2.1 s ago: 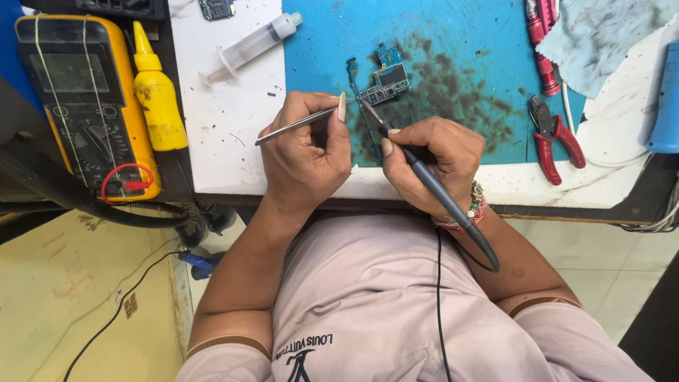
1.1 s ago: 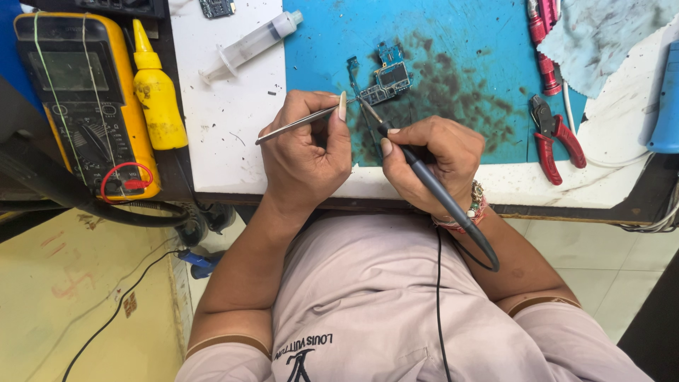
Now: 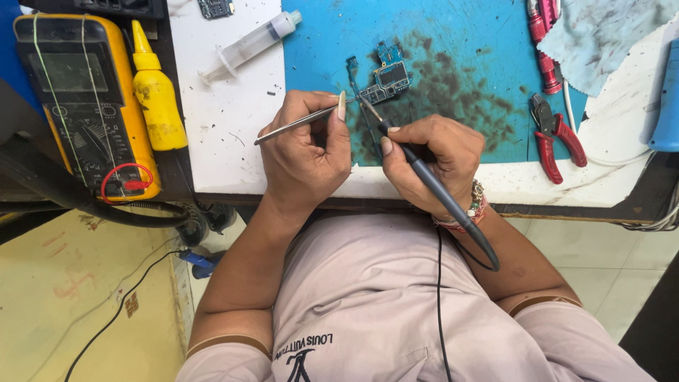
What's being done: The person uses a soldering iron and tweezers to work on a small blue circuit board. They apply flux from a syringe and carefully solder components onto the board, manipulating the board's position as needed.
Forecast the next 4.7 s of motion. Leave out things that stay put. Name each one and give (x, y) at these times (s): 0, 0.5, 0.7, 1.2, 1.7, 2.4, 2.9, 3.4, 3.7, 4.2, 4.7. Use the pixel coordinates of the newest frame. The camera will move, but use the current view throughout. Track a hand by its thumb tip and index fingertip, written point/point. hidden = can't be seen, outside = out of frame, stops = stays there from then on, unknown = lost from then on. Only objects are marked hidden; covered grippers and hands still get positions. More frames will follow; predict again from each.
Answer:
dark gray soldering iron: (426, 175) (426, 175) (425, 176) (426, 176) (426, 177) (425, 171) (421, 145) (406, 134) (426, 147) (440, 169) (445, 174)
small blue circuit board: (384, 86) (384, 86) (384, 86) (384, 86) (384, 86) (384, 86) (384, 93) (385, 103) (391, 113) stops
right hand: (388, 138)/(397, 135) (388, 138)/(397, 136) (386, 139)/(397, 138) (389, 139)/(397, 136) (388, 140)/(397, 137) (388, 134)/(399, 127) (374, 133)/(410, 78) (370, 136)/(399, 74) (386, 130)/(413, 93) (402, 134)/(414, 127) (406, 144)/(419, 142)

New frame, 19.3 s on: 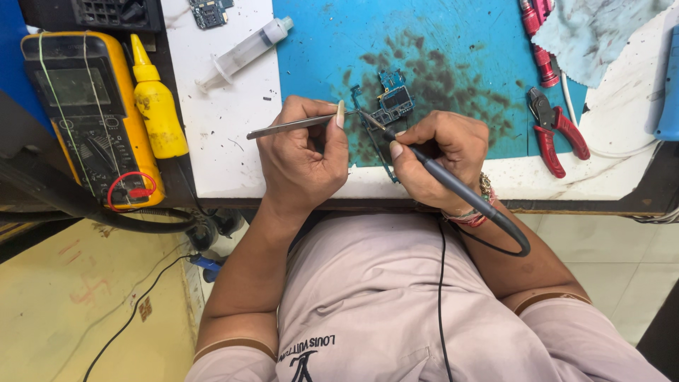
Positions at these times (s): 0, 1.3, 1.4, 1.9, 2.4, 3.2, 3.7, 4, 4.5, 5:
dark gray soldering iron: (439, 173) (439, 172) (439, 172) (439, 172) (439, 172) (478, 155) (518, 159) (526, 160) (615, 86) (452, 185)
right hand: (397, 143)/(408, 142) (397, 141)/(410, 140) (397, 141)/(410, 140) (397, 141)/(410, 140) (399, 143)/(410, 140) (457, 128)/(452, 113) (479, 115)/(486, 102) (489, 108)/(495, 102) (545, 67)/(564, 47) (396, 145)/(409, 139)

